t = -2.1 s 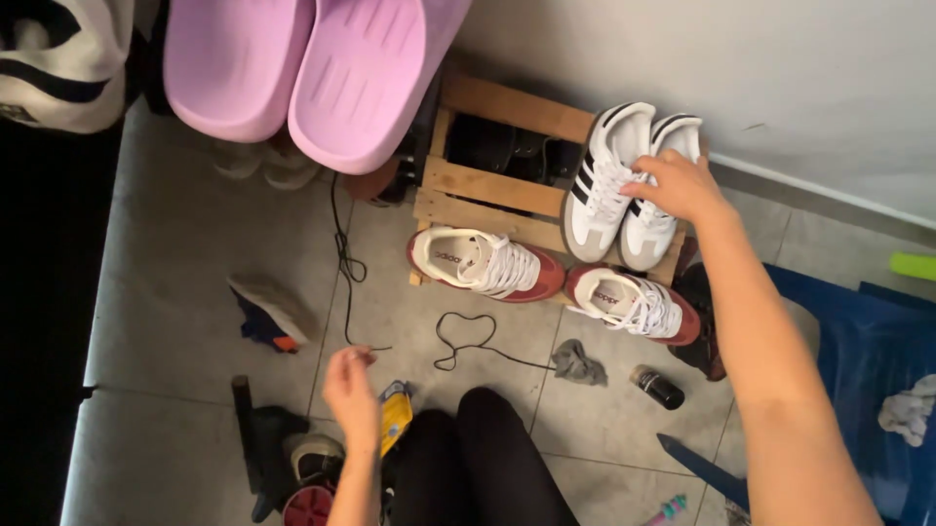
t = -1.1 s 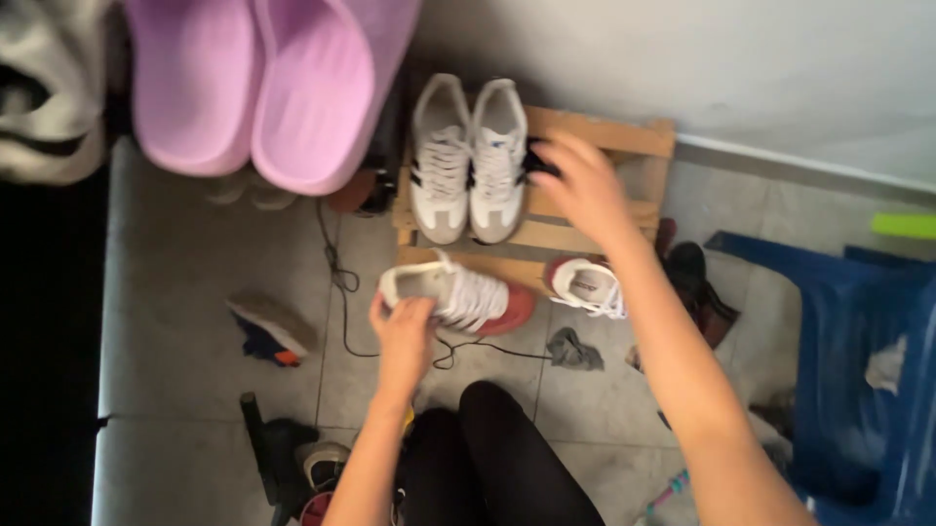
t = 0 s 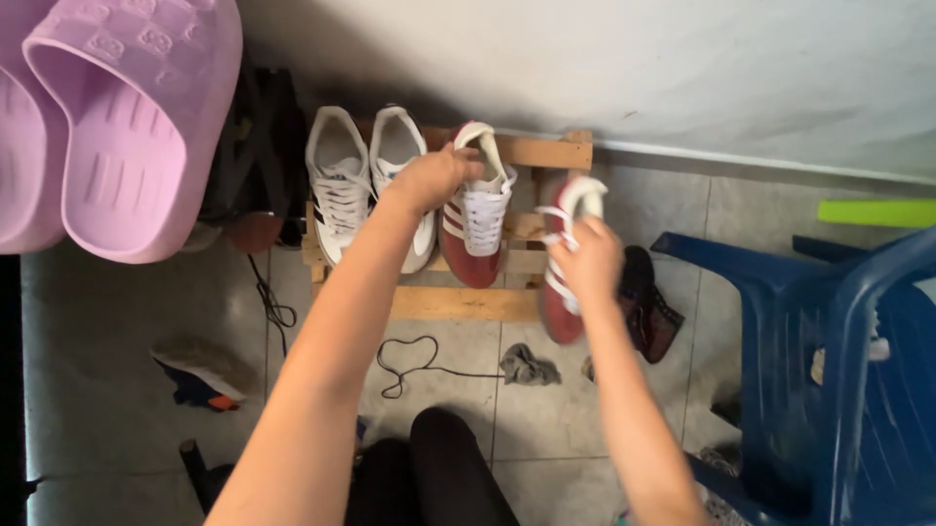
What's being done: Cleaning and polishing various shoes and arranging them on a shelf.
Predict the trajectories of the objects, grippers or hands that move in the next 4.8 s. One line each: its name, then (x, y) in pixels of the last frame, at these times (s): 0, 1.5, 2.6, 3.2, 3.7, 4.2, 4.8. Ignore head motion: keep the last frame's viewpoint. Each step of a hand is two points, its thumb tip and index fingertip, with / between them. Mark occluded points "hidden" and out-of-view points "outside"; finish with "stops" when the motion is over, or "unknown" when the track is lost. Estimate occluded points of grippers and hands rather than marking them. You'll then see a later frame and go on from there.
red and white sneaker: (475, 205) (495, 220) stops
red and white sneaker: (570, 256) (532, 222) (567, 287) stops
left hand: (455, 176)/(478, 177) (436, 238)/(422, 197) (512, 469)/(511, 430) outside/(561, 504) outside outside outside
right hand: (552, 241)/(568, 238) (504, 262)/(552, 236) (523, 432)/(510, 405) (557, 486)/(537, 465) outside outside outside

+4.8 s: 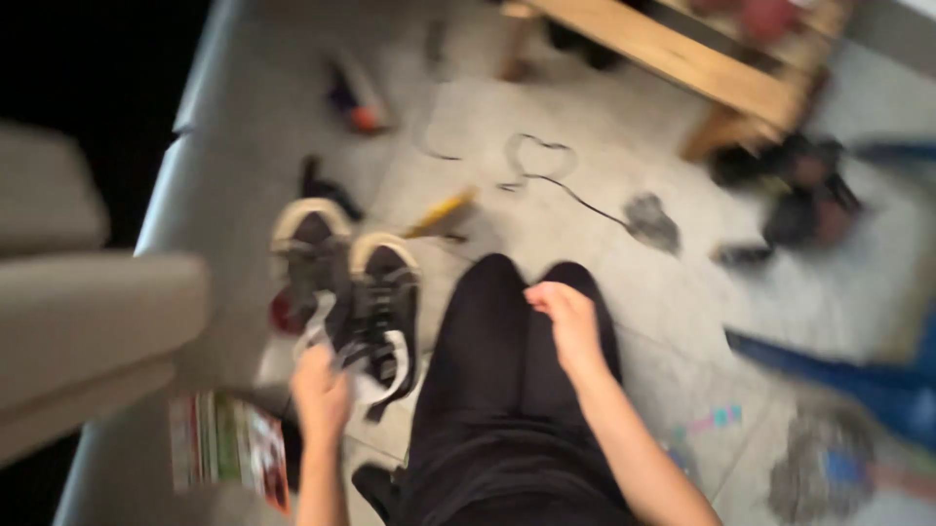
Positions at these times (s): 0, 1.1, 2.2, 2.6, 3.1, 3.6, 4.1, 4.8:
pair of black high-top sneakers: (348, 300) (666, 344) (674, 370) (678, 384) stops
black high-heeled shoe: (333, 197) (333, 197) (333, 197) (333, 197) (284, 271) (446, 365) (571, 303) (527, 299)
black shoe polish bottle: (743, 256) (743, 256) (743, 256) (743, 256) (743, 256) (743, 256) (710, 302) (624, 324)
left hand: (338, 370)/(330, 357) (673, 428)/(673, 423) (330, 469)/(335, 462) (242, 344)/(240, 338) (290, 293)/(271, 284) (471, 393)/(487, 371) (611, 364)/(603, 354) (580, 328)/(549, 287)
right hand: (544, 292)/(530, 297) (674, 389)/(713, 403) (443, 378)/(436, 364) (436, 386)/(430, 375) (639, 379)/(636, 369) (689, 278)/(705, 269) (702, 322)/(718, 319) (633, 310)/(617, 309)

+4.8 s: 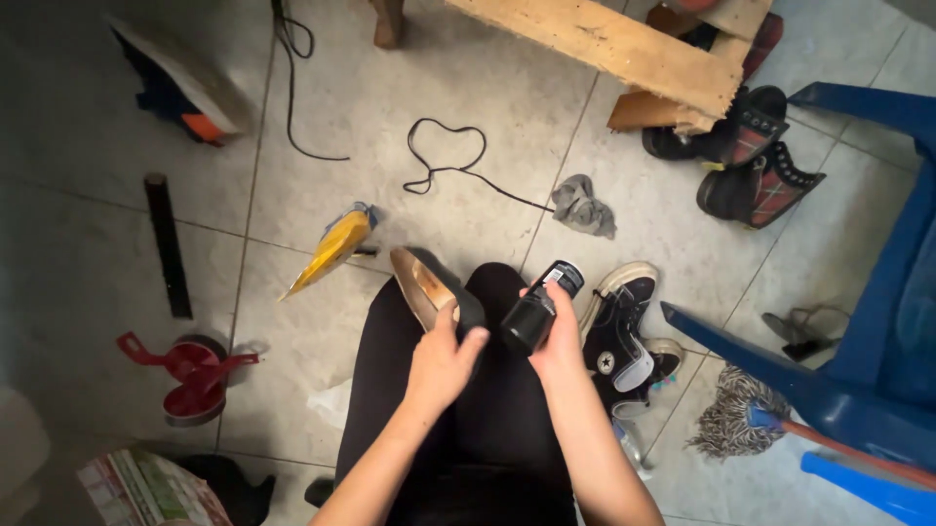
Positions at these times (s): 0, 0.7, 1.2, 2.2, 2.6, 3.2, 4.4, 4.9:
black high-heeled shoe: (440, 298) (446, 312) (448, 302) (445, 299) (462, 315) (436, 339) (447, 287) (356, 130)
black shoe polish bottle: (541, 307) (525, 314) (530, 316) (516, 327) (518, 339) (636, 275) (670, 241) outside
left hand: (487, 333)/(449, 290) (501, 343)/(504, 363) (513, 363)/(514, 349) (517, 367)/(519, 356) (514, 378)/(519, 378) (508, 414)/(476, 384) (435, 318)/(460, 323) (154, 426)/(286, 430)
right hand: (552, 285)/(536, 286) (538, 295)/(530, 293) (541, 296)/(527, 294) (516, 289)/(507, 288) (524, 284)/(509, 276) (653, 225)/(650, 227) (710, 205)/(686, 197) unknown

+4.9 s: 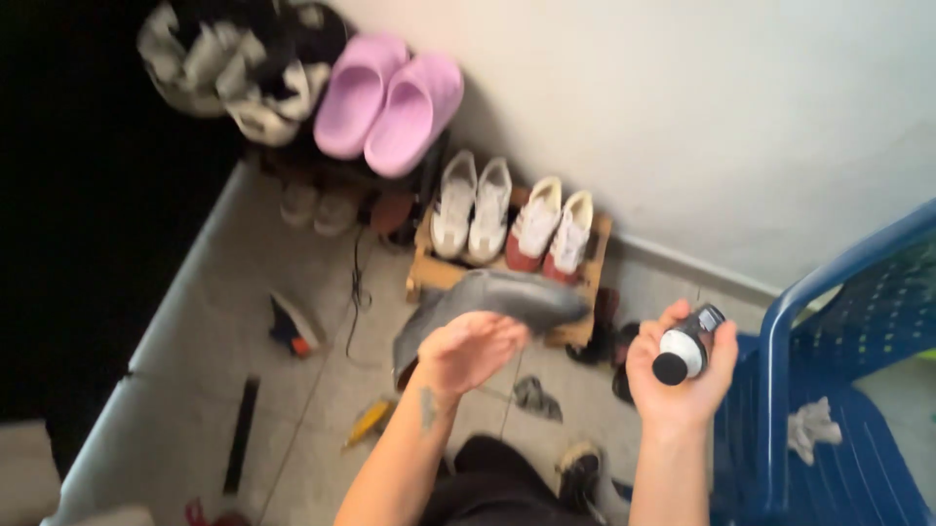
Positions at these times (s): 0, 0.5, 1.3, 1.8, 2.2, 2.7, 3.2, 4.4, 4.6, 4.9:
black high-heeled shoe: (475, 304) (448, 323) (427, 319) (541, 279) (544, 293) outside hidden outside outside outside
black shoe polish bottle: (689, 343) (585, 378) (669, 343) (762, 343) (784, 322) outside hidden hidden hidden hidden
left hand: (454, 345)/(483, 341) (492, 356)/(527, 306) (448, 341)/(463, 332) (552, 293)/(583, 289) (585, 316)/(590, 319) outside unknown
right hand: (728, 328)/(694, 317) (572, 356)/(639, 352) (640, 331)/(680, 328) (764, 328)/(833, 319) (731, 309)/(823, 296) outside unknown

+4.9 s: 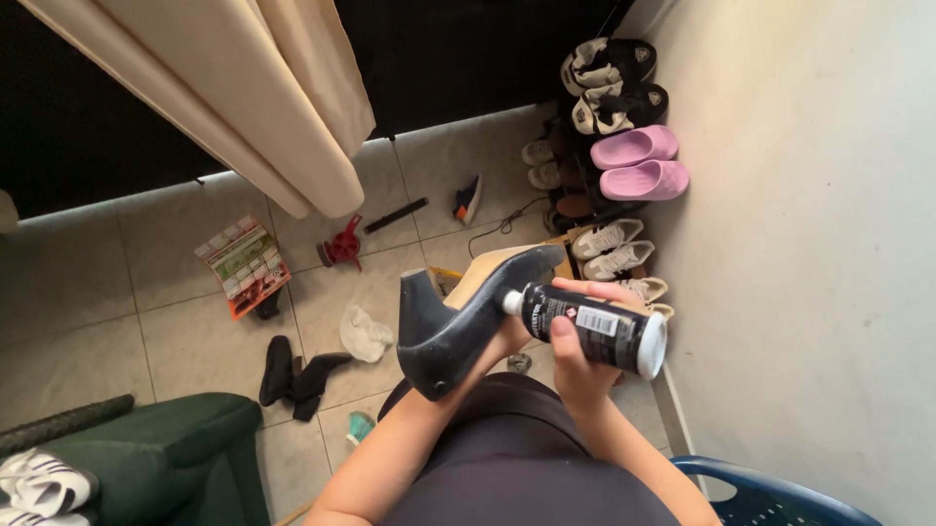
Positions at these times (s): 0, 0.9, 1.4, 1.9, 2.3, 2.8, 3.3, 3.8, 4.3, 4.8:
black high-heeled shoe: (468, 319) (450, 299) (431, 292) (420, 290) (424, 301) (421, 297) (409, 308) (443, 288) (447, 279) (468, 281)
black shoe polish bottle: (588, 327) (558, 312) (516, 337) (511, 302) (520, 237) (499, 264) (503, 264) (496, 335) (485, 363) (484, 312)
left hand: (548, 293)/(549, 276) (526, 290)/(514, 255) (505, 258)/(497, 255) (494, 255)/(482, 250) (478, 266)/(476, 238) (481, 284)/(463, 239) (470, 281)/(463, 243) (497, 284)/(492, 257) (491, 259)/(487, 242) (486, 248)/(479, 254)
right hand: (568, 310)/(609, 285) (526, 311)/(559, 283) (483, 331)/(510, 299) (475, 303)/(498, 269) (489, 239)/(510, 211) (465, 268)/(480, 225) (473, 262)/(490, 227) (471, 333)/(506, 294) (460, 355)/(492, 324) (447, 316)/(477, 274)

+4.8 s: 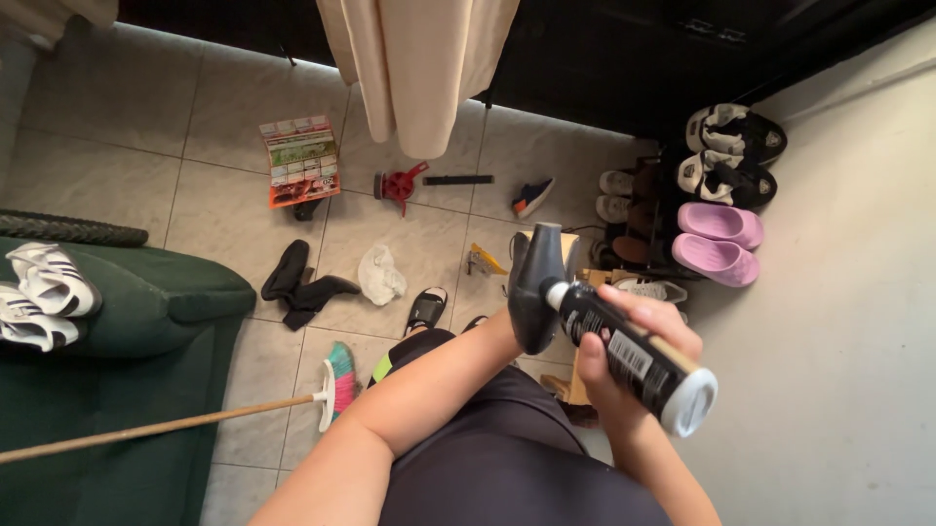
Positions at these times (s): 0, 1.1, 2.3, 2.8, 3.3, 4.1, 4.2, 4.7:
black high-heeled shoe: (538, 285) (547, 312) (507, 307) (536, 313) (531, 307) (554, 230) (569, 224) (583, 269)
black shoe polish bottle: (633, 355) (684, 319) (701, 331) (645, 407) (606, 438) (838, 378) (849, 400) (680, 403)
left hand: (572, 263)/(559, 265) (597, 294)/(604, 294) (574, 308)/(565, 303) (619, 319)/(611, 295) (611, 311)/(602, 289) (538, 257)/(560, 229) (515, 246)/(557, 206) (492, 263)/(564, 235)
right hand: (584, 338)/(647, 318) (645, 310)/(692, 284) (678, 319)/(722, 302) (596, 396)/(646, 363) (566, 426)/(622, 403) (832, 363)/(862, 347) (845, 384)/(881, 363) (649, 390)/(716, 370)

